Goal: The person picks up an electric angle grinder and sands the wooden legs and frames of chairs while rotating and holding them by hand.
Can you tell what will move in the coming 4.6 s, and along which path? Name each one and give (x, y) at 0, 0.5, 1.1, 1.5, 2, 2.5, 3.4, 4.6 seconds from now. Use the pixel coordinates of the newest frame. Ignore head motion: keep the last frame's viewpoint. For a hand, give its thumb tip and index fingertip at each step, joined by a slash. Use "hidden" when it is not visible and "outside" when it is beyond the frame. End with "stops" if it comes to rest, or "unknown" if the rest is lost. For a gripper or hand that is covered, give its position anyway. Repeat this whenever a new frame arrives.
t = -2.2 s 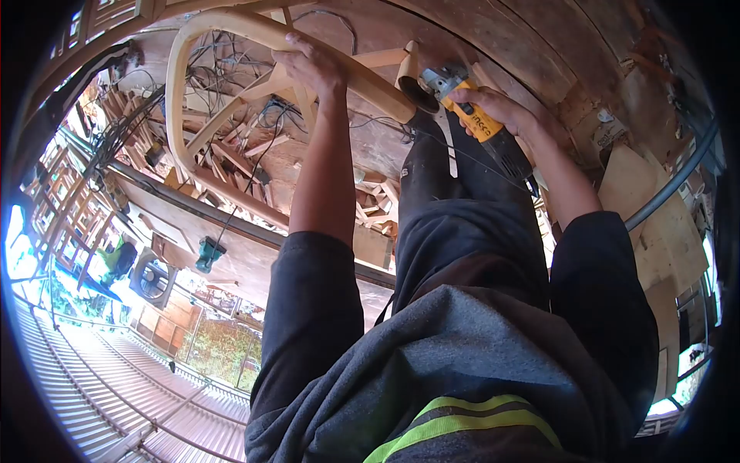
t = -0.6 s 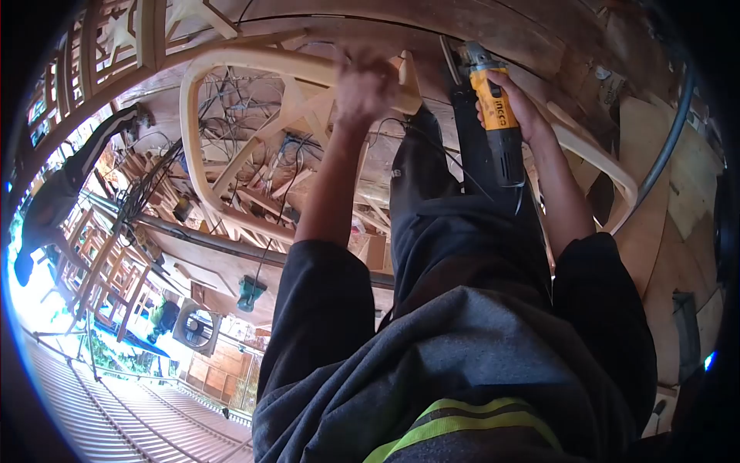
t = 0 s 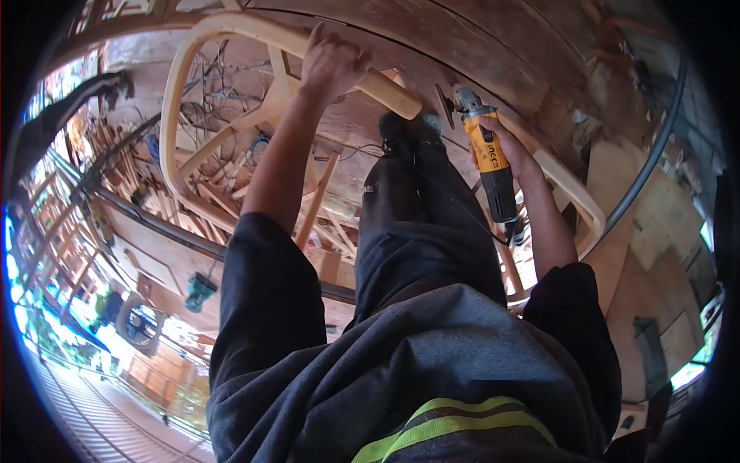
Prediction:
yellow and black angle grinder: (486, 146) (480, 145) (478, 131) (471, 128) (470, 118) (474, 128) (471, 129) (459, 130)
left hand: (366, 50)/(359, 45) (365, 75)/(349, 77) (316, 50)/(277, 52) (315, 49)/(277, 52) (318, 49)/(285, 51) (320, 49)/(280, 53) stops
right hand: (483, 119)/(472, 139) (471, 121)/(465, 138) (465, 108)/(462, 126) (456, 108)/(457, 126) (452, 103)/(457, 120) (456, 110)/(460, 128) (456, 107)/(454, 126) (451, 108)/(445, 128)

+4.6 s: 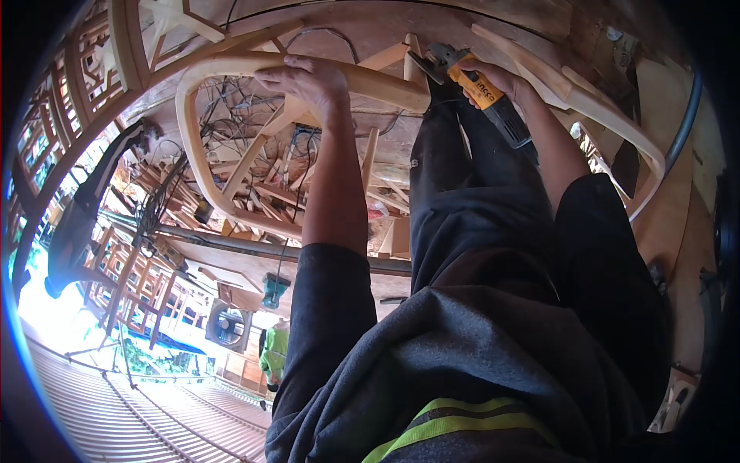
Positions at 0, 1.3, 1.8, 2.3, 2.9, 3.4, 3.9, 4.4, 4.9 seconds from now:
yellow and black angle grinder: (478, 86) (555, 141) (561, 137) (433, 147) (385, 188) (426, 203) (448, 152) (441, 130) (445, 123)
left hand: (286, 56)/(253, 77) (419, 107)/(420, 94) (404, 86)/(407, 65) (439, 191)/(465, 156) (443, 194)/(432, 181) (434, 210)/(442, 185) (464, 144)/(452, 138) (457, 121)/(444, 119) (463, 114)/(453, 112)
right hand: (460, 64)/(463, 85) (576, 106)/(537, 119) (585, 101)/(545, 113) (430, 103)/(409, 128) (393, 218)/(390, 198) (445, 219)/(439, 213) (503, 180)/(491, 153) (551, 101)/(543, 67) (545, 89)/(542, 68)

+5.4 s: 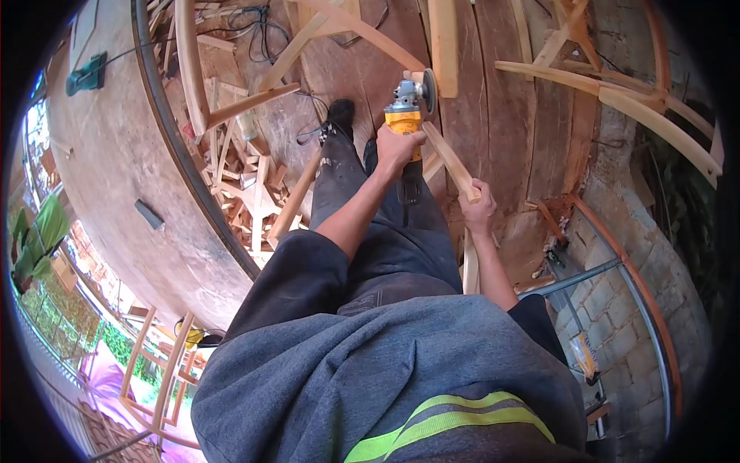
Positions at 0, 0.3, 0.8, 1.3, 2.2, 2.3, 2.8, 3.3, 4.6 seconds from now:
yellow and black angle grinder: (404, 127) (404, 123) (369, 136) (354, 134) (401, 121) (401, 123) (403, 117) (404, 132) (402, 121)
left hand: (423, 136)/(414, 129) (422, 130)/(409, 126) (386, 141)/(374, 136) (371, 139)/(359, 133) (418, 134)/(405, 127) (419, 135)/(406, 128) (421, 128)/(410, 124) (423, 140)/(410, 133) (419, 129)/(407, 130)
right hand: (464, 190)/(476, 181) (463, 191)/(475, 181) (452, 131)/(482, 115) (429, 76)/(464, 53) (456, 19)/(448, 20) stops

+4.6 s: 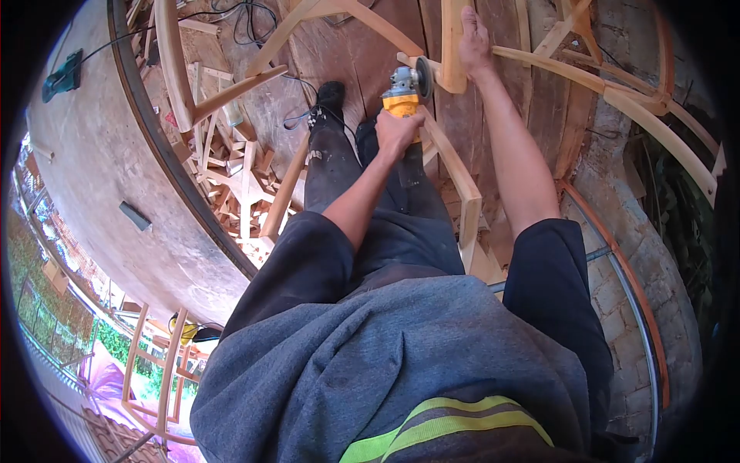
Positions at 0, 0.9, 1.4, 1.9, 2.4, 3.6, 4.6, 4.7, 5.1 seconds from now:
yellow and black angle grinder: (401, 111) (325, 129) (292, 131) (262, 135) (249, 133) (141, 227) (107, 179) stops
left hand: (419, 120)/(406, 120) (343, 135)/(330, 125) (311, 139)/(305, 129) (280, 137)/(280, 128) (271, 143)/(271, 128) (141, 237)/(155, 199) (112, 177)/(114, 174) stops
right hand: (468, 9)/(460, 8) (434, 68)/(465, 69) (436, 65)/(467, 65) (448, 86)/(471, 84) (455, 90)/(470, 86) (228, 305)/(218, 270) (185, 118)/(196, 95) (205, 115)/(219, 93) (344, 83)/(362, 68)

